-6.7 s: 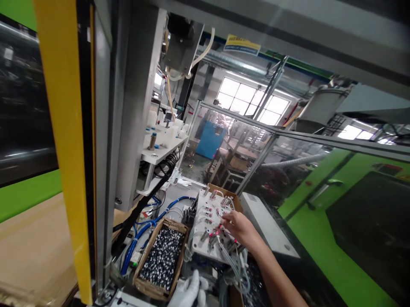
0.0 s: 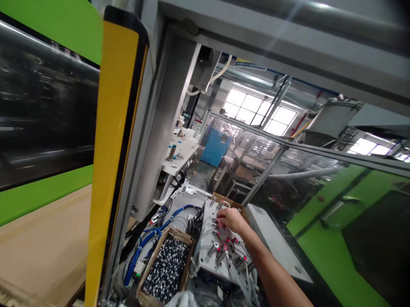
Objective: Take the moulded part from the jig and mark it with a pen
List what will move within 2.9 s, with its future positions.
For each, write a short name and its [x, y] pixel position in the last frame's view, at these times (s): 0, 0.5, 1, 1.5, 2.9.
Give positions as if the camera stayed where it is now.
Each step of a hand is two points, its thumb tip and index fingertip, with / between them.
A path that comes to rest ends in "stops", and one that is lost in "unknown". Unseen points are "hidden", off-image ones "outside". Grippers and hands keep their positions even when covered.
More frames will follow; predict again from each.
small metal insert: hidden hidden [218, 243] [218, 224] hidden
right hand: [221, 221]/[219, 223] [221, 220]/[219, 218] [220, 245]/[215, 245] [223, 227]/[220, 232] [242, 258]/[233, 257]

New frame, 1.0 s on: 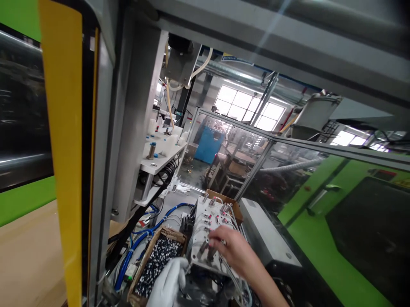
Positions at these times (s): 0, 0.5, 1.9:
small metal insert: [209, 239] [210, 220] hidden
left hand: [178, 263]/[187, 264] [161, 260]/[171, 253] [163, 262]/[167, 262]
right hand: [211, 240]/[206, 241] [215, 222]/[212, 228] [231, 251]/[223, 251]

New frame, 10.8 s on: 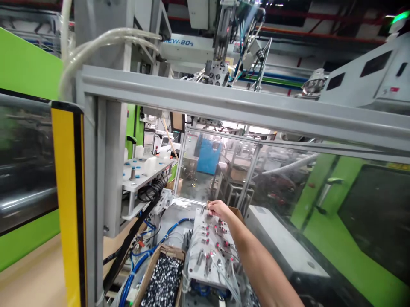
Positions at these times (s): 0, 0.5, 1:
right hand: [205, 205]/[208, 208] [205, 201]/[207, 205] [239, 299]/outside

